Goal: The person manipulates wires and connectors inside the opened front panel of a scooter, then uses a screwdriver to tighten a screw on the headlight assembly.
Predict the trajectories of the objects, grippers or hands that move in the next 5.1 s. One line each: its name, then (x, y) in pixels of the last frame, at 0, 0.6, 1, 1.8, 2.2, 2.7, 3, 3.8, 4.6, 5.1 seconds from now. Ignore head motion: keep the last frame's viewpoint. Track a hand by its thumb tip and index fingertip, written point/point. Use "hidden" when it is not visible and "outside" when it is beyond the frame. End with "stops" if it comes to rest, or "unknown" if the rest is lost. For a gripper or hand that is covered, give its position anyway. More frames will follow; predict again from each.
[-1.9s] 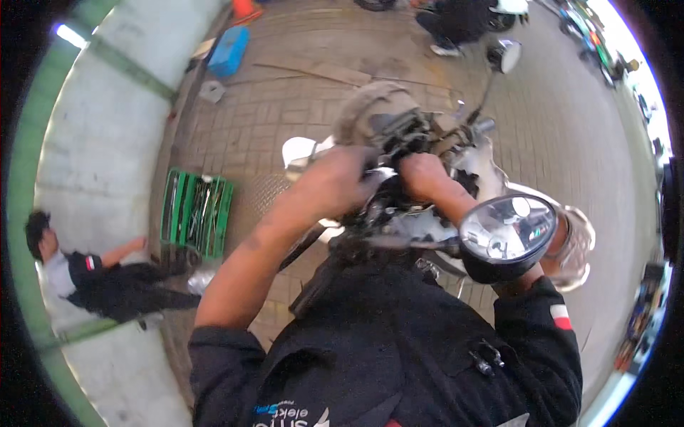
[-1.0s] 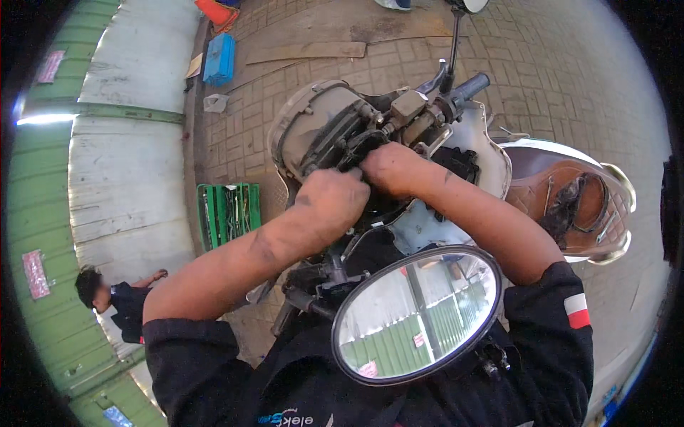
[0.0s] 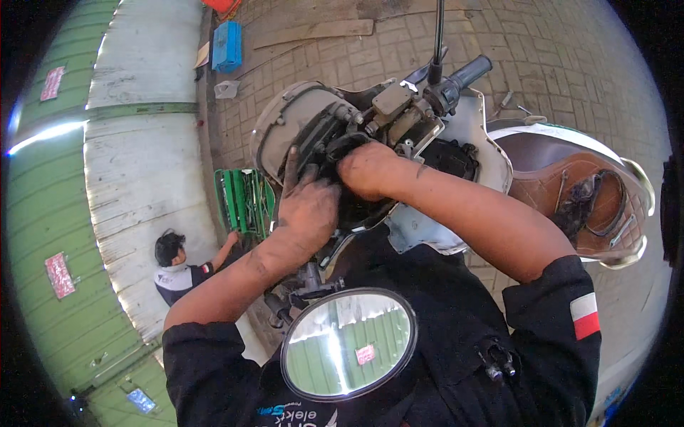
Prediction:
black wiring bundle: (344, 147) (348, 144) (373, 140) (381, 130) (380, 120) (358, 148) (371, 135) hidden (360, 157) (357, 153)
left hand: (332, 198)/(336, 188) (338, 191)/(338, 185) (361, 182)/(360, 182) (389, 174)/(390, 148) (391, 173)/(393, 136) (258, 239)/(253, 222) (257, 278)/(257, 271) (328, 294)/(328, 283) (406, 285)/(410, 264) (392, 224)/(364, 205)
right hand: (369, 187)/(358, 180) (371, 189)/(365, 182) (397, 178)/(400, 173) (402, 176)/(390, 170) (399, 167)/(384, 159) (376, 183)/(369, 161) (391, 166)/(379, 138) (403, 166)/(393, 141) (380, 178)/(378, 168) (380, 175)/(374, 166)

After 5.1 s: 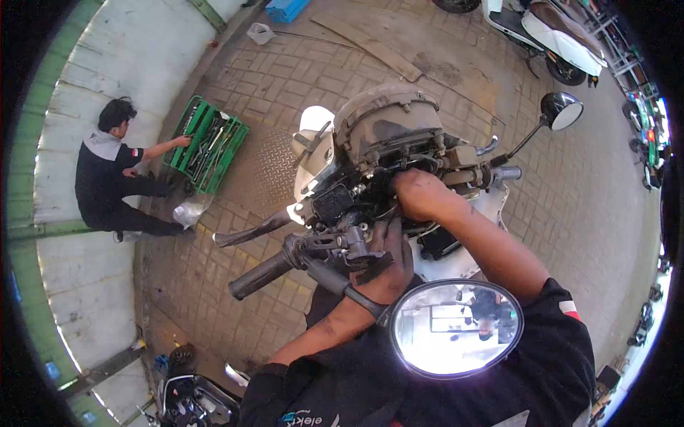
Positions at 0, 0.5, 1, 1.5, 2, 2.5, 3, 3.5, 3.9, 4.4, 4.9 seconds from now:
black wiring bundle: (395, 171) (387, 171) (383, 176) (401, 161) (406, 158) (386, 165) (386, 163) (390, 162) (390, 157) (384, 163) (393, 166)
left hand: (409, 244)/(400, 217) (387, 207)/(380, 193) (372, 212)/(350, 180) (405, 182)/(387, 172) (410, 178)/(403, 188) (387, 204)/(382, 205) (391, 184)/(403, 188) (393, 183)/(399, 187) (393, 191)/(393, 189) (381, 241)/(375, 220) (378, 205)/(375, 200)
right hand: (403, 200)/(400, 190) (396, 200)/(393, 191) (394, 196)/(392, 188) (402, 178)/(399, 173) (398, 187)/(393, 173) (397, 193)/(391, 183) (389, 190)/(384, 182) (387, 189)/(385, 185) (385, 192)/(381, 188) (385, 198)/(385, 193) (396, 198)/(395, 190)

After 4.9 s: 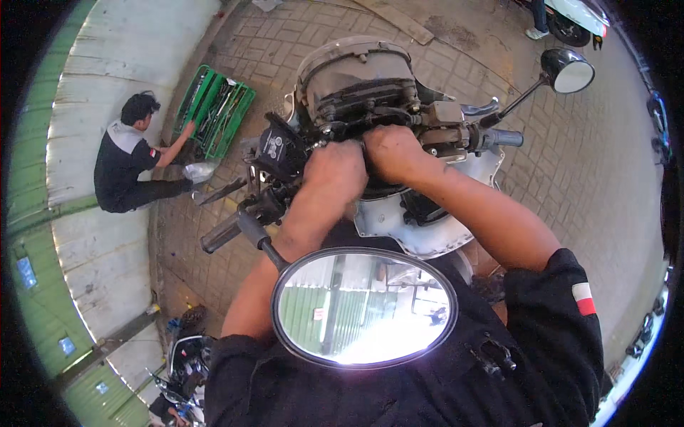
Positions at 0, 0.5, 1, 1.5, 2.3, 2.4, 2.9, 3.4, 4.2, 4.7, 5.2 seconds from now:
black wiring bundle: (370, 124) (370, 122) (363, 137) (370, 139) (361, 149) (358, 152) (368, 148) (371, 143) (361, 147) stops
small silver wrench: hidden hidden (366, 127) (372, 148) (367, 141) (367, 142) (370, 145) (373, 154) (366, 165) (365, 168) (363, 172)
left hand: (350, 165)/(350, 160) (352, 170)/(353, 168) (346, 177)/(340, 177) (354, 190)/(347, 185) (349, 215)/(353, 186) (350, 222)/(356, 186) (356, 228)/(363, 187) (359, 227)/(365, 187) (358, 228)/(365, 183) (359, 229)/(368, 185) (351, 223)/(359, 180)
right hand: (375, 158)/(375, 150) (374, 156)/(371, 147) (372, 149)/(370, 137) (380, 155)/(380, 143) (371, 153)/(381, 147) (371, 154)/(381, 147) (376, 156)/(385, 150) (377, 158)/(387, 154) (379, 168)/(382, 162) (382, 169)/(374, 161) (380, 169)/(376, 158)

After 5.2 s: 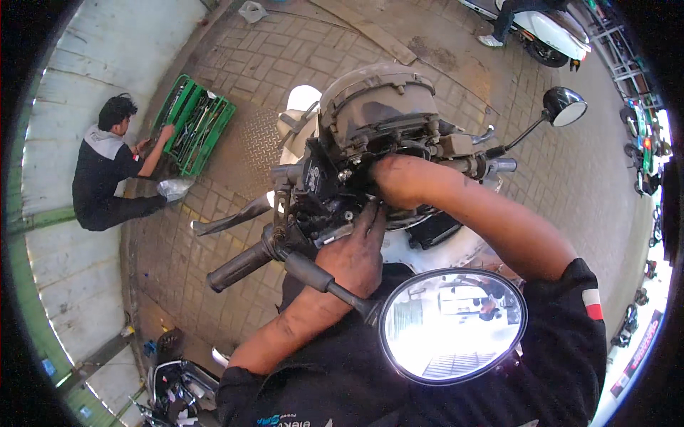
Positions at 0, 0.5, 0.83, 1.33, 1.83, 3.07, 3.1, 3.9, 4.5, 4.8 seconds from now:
black wiring bundle: (370, 169) (365, 165) (369, 162) (384, 164) (408, 163) (366, 172) stops
small silver wrench: (373, 199) hidden hidden hidden hidden hidden hidden (354, 192) (358, 197) (361, 200)
left hand: (371, 253)/(379, 209) (365, 240)/(371, 208) (373, 242)/(373, 203) (379, 245)/(381, 207) (381, 245)/(382, 207) (363, 250)/(365, 214) (362, 252)/(363, 215) (358, 245)/(358, 193) (352, 247)/(362, 211) (351, 255)/(364, 212)
right hand: (392, 196)/(386, 185) (380, 195)/(377, 186) (388, 195)/(387, 187) (393, 193)/(393, 187) (416, 181)/(412, 181) (380, 191)/(377, 191) (378, 192)/(375, 191) (388, 202)/(385, 199) (378, 193)/(372, 184) (385, 194)/(373, 179)

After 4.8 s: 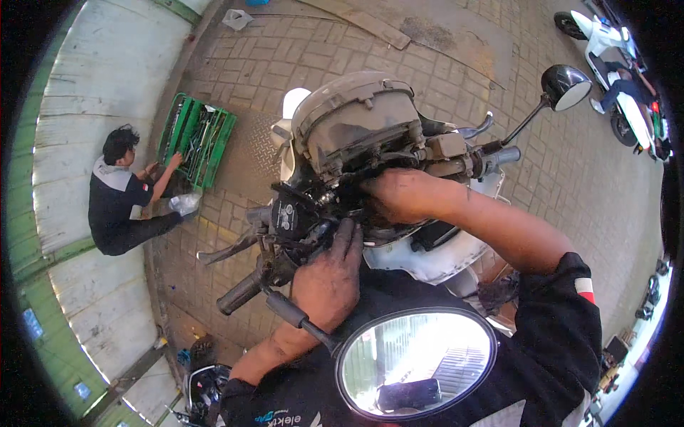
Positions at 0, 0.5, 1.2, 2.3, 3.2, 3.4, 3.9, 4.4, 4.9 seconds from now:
black wiring bundle: (361, 184) (359, 188) (367, 187) (369, 182) (363, 178) (362, 174) (356, 172) (363, 178) (371, 172)
left hand: (346, 270)/(355, 228) (349, 268)/(355, 230) (349, 272)/(356, 228) (350, 267)/(358, 228) (352, 256)/(356, 224) (356, 248)/(354, 223) (325, 314)/(333, 297) (330, 234)/(323, 219) (341, 249)/(333, 228)
right hand: (378, 204)/(364, 190) (375, 210)/(359, 202) (377, 199)/(375, 189) (383, 204)/(376, 189) (380, 207)/(374, 195) (373, 200)/(370, 193) (371, 201)/(368, 195) (387, 202)/(378, 192) (381, 197)/(380, 187)

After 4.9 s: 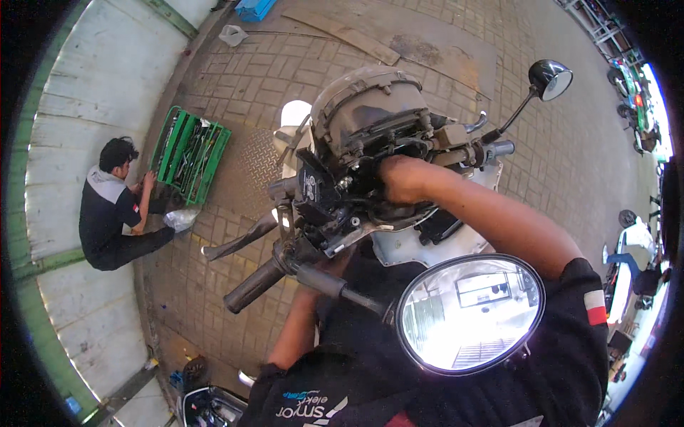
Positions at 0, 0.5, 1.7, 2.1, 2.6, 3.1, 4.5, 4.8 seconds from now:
black wiring bundle: (378, 169) (373, 171) (394, 176) (387, 198) (386, 174) hidden (390, 194) (386, 195)
left hand: (349, 250)/(340, 228) (242, 294)/(236, 279) (224, 164)/(228, 141) (390, 173)/(381, 169) (355, 151)/(362, 139) (214, 264)/(214, 248) (193, 251)/(195, 244) (189, 247)/(191, 240)
right hand: (390, 191)/(386, 184) (384, 200)/(383, 194) (390, 196)/(399, 187) (392, 191)/(388, 174) (408, 190)/(389, 170) (300, 213)/(284, 201) (404, 198)/(395, 183) (412, 218)/(396, 205)

